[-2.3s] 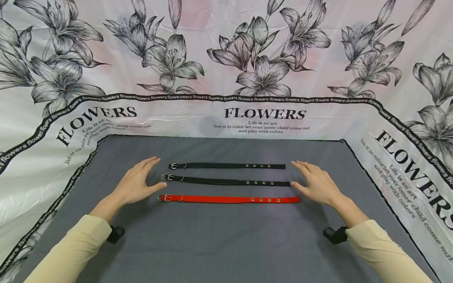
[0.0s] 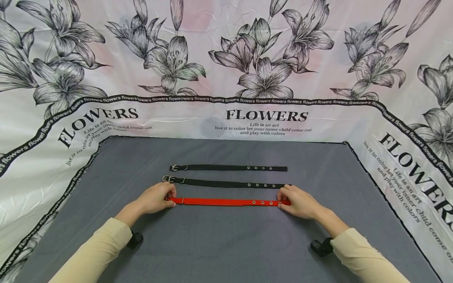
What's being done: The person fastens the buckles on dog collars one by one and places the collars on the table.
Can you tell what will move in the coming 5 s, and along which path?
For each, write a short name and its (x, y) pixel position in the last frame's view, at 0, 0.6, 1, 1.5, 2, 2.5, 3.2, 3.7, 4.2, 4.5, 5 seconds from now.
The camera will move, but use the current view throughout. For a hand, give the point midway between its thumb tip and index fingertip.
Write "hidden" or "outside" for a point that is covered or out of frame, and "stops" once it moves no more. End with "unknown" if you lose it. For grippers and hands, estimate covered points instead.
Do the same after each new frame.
red dog collar: (231, 202) (230, 199) (230, 191) (229, 183) (229, 180) (229, 180) (229, 187) (230, 191) (231, 196) (231, 199) (233, 201)
left hand: (179, 201) (179, 197) (177, 191) (174, 182) (173, 176) (176, 173) (179, 163) (189, 166) (204, 163) (210, 163) (217, 162)
right hand: (282, 203) (282, 199) (282, 192) (286, 184) (288, 179) (288, 173) (281, 170) (273, 168) (265, 165) (258, 165) (250, 164)

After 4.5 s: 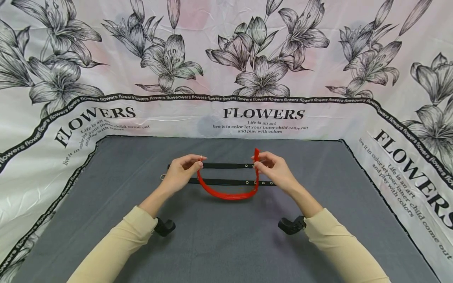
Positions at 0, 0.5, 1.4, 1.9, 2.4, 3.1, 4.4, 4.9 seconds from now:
left hand: (208, 161) (215, 160) (227, 164) (229, 165) (228, 165) (229, 166) (229, 167) (229, 163)
right hand: (256, 162) (248, 161) (237, 168) stops

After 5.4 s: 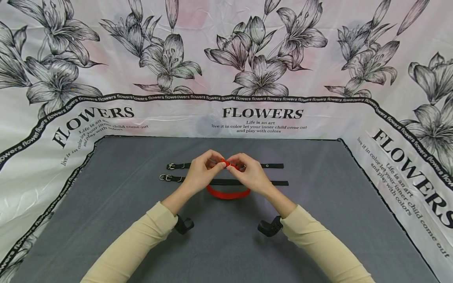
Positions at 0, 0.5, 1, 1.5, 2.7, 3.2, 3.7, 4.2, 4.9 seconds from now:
red dog collar: (228, 196) (227, 196) (227, 197) (227, 197) (223, 196) (221, 193) (217, 194) stops

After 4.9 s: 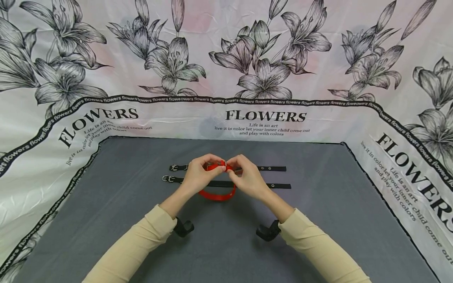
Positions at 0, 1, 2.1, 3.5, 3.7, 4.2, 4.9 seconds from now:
left hand: (228, 165) (222, 156) (218, 150) (227, 159) (229, 164) stops

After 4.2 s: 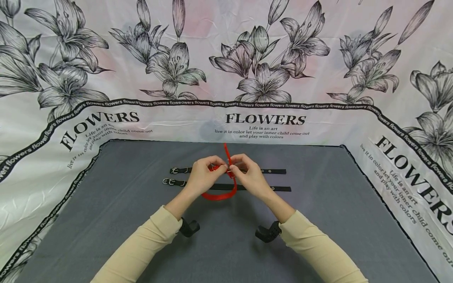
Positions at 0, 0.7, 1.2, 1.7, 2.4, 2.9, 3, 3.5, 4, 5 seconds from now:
right hand: (234, 163) (232, 165) (231, 166) (233, 165) (231, 166) (232, 167) (233, 166) (236, 163) (236, 161) (237, 173)

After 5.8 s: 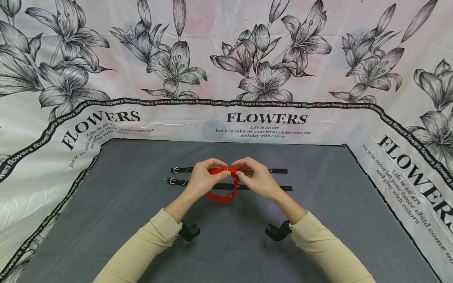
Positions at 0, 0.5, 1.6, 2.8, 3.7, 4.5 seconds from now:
red dog collar: (217, 198) (217, 198) (215, 194) (214, 211) (195, 218) (174, 226)
left hand: (233, 169) (232, 168) (226, 164) (212, 176) (190, 186) (171, 194)
right hand: (238, 170) (237, 172) (232, 175) (230, 180) (211, 187) (192, 194)

